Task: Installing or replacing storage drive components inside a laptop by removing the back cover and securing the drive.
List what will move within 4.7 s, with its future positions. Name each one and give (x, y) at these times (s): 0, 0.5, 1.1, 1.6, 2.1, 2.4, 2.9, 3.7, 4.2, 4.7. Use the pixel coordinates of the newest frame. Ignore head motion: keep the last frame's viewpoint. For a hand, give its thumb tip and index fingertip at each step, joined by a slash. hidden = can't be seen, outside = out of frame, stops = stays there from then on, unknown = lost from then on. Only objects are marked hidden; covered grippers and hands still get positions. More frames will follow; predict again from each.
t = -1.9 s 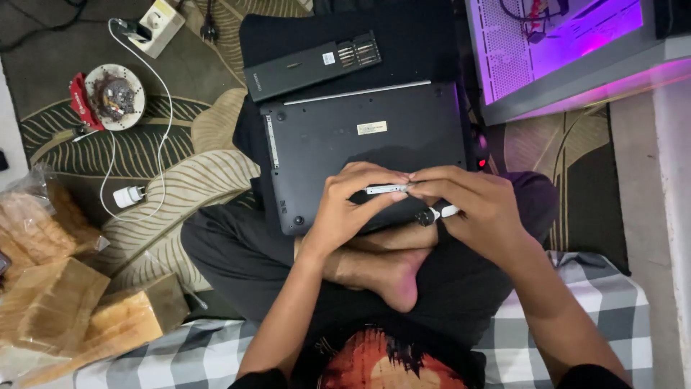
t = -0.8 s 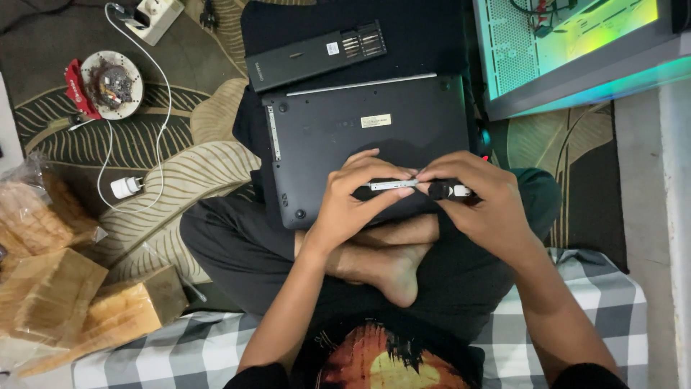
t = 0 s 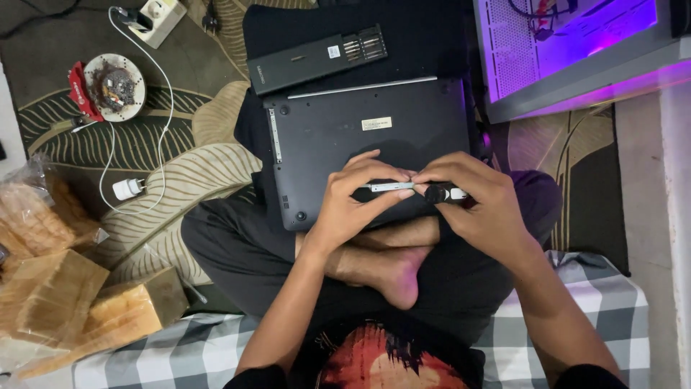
black and white screwdriver: (445, 194) (445, 194) (444, 195) (445, 197) (442, 195) (443, 194) (524, 92) (446, 65) (439, 67) (503, 99)
right hand: (422, 188)/(419, 181) (423, 189)/(418, 180) (422, 187)/(417, 178) (420, 190)/(417, 181) (418, 188)/(415, 180) (420, 187)/(416, 178) (526, 82)/(496, 87) (431, 56)/(427, 66) (424, 59)/(422, 65) (506, 89)/(482, 86)

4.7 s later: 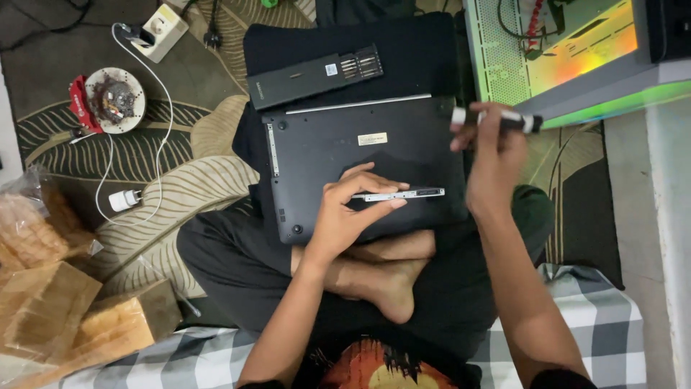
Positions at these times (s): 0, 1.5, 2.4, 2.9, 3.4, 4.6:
black and white screwdriver: (494, 120) (479, 206) (481, 206) (485, 209) (484, 212) (477, 224)
right hand: (497, 111)/(474, 107) (479, 199)/(463, 196) (476, 199)/(465, 196) (475, 200)/(466, 197) (482, 207)/(472, 200) (464, 217)/(461, 208)

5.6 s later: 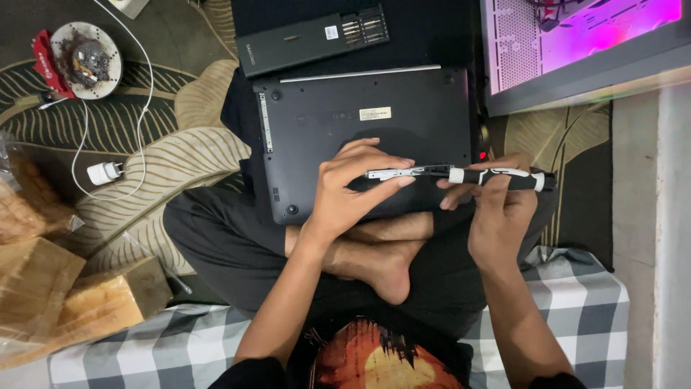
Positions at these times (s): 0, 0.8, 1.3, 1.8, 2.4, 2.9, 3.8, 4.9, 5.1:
silver laptop optical drive: (408, 172) (409, 171) (408, 170) (407, 171) (408, 173) (404, 172) (393, 173) (380, 175) (379, 177)
black and white screwdriver: (494, 178) (492, 179) (491, 188) (490, 194) (490, 193) (477, 180) (450, 181) (427, 178) (427, 179)
left hand: (408, 178)/(406, 165) (408, 177)/(406, 164) (408, 177)/(406, 166) (407, 177)/(406, 166) (408, 179)/(407, 168) (402, 184)/(403, 169) (402, 182)/(396, 169) (398, 181)/(390, 172) (395, 182)/(388, 173)
right hand: (508, 174)/(475, 168) (505, 171)/(470, 167) (486, 181)/(469, 173) (468, 185)/(474, 181) (466, 184)/(474, 178) (436, 179)/(456, 175) (433, 186)/(471, 183) (418, 185)/(418, 177) (405, 197)/(415, 179)

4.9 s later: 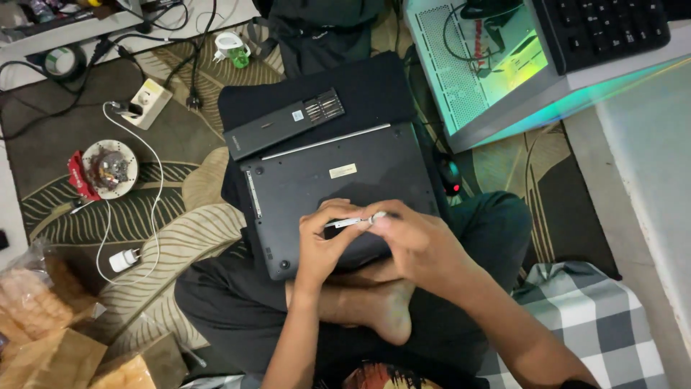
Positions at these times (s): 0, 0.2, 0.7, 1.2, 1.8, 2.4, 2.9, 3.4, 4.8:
silver laptop optical drive: (352, 221) (353, 223) (350, 224) (352, 229) (351, 228) (363, 220) (363, 221) (363, 221) (370, 71)
black and white screwdriver: (380, 217) (380, 218) (385, 223) (387, 226) (394, 218) (426, 214) stops
left hand: (368, 224)/(360, 217) (367, 225)/(359, 218) (368, 225)/(359, 218) (369, 231)/(359, 224) (367, 229)/(359, 222) (366, 227)/(359, 218) (366, 227)/(359, 220) (366, 229)/(359, 222) (350, 76)/(325, 46)
right hand: (375, 224)/(370, 218) (369, 236)/(366, 220) (379, 231)/(372, 226) (384, 228)/(370, 225) (382, 234)/(396, 227) (419, 209)/(446, 181) (418, 209)/(442, 180) (418, 210)/(441, 179) (416, 216)/(439, 182)

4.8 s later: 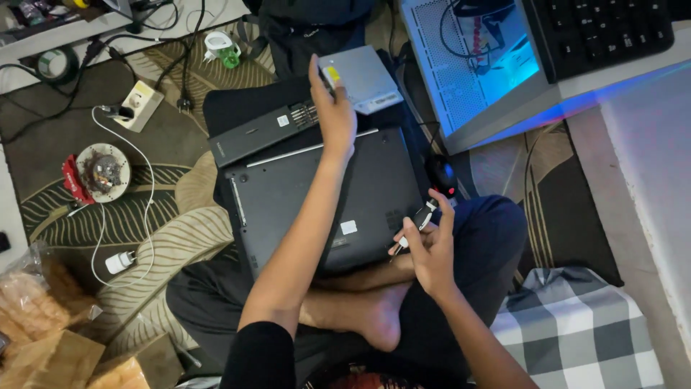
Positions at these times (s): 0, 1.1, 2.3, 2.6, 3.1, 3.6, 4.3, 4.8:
black and white screwdriver: (416, 225) (465, 137) (410, 113) (405, 115) (397, 120) (388, 111) hidden hidden
left hand: (341, 85)/(315, 57) (288, 195)/(281, 175) (290, 194)/(279, 171) (289, 193)/(277, 171) (267, 201)/(262, 192) (375, 272)/(371, 256) (370, 247)/(361, 258) (366, 248)/(357, 250)
right hand: (407, 228)/(431, 194) (438, 136)/(499, 121) (396, 115)/(427, 90) (389, 114)/(417, 89) (381, 121)/(400, 99) (386, 119)/(392, 92) (382, 123)/(378, 103) (377, 122)/(377, 104)

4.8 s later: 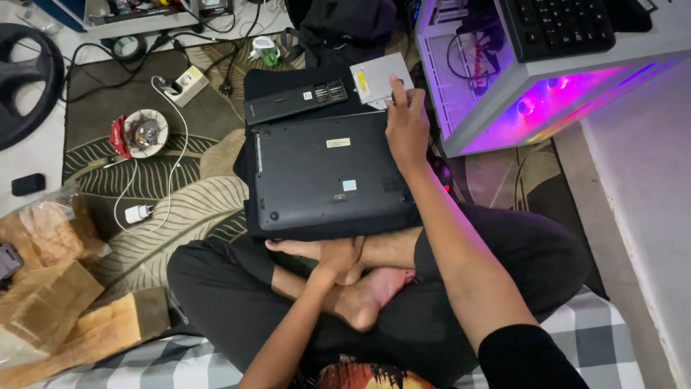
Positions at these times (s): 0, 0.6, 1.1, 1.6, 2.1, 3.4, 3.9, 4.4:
black and white screwdriver: hidden (413, 101) (413, 104) (422, 118) (401, 126) (344, 130) (360, 169) (339, 193)
black laptop: (336, 171) (336, 171) (336, 171) (336, 177) (336, 191) (344, 195) stops
left hand: (365, 241)/(357, 245) (370, 286)/(354, 288) (342, 287)/(354, 278) (288, 183)/(260, 155) (289, 189)/(261, 162) (308, 170)/(298, 146) stops
right hand: (392, 100)/(394, 73) (404, 106)/(423, 79) (401, 108)/(427, 85) (409, 118)/(415, 114) (384, 137)/(426, 102) (337, 139)/(348, 114) (350, 184)/(376, 151) (334, 199)/(336, 186)

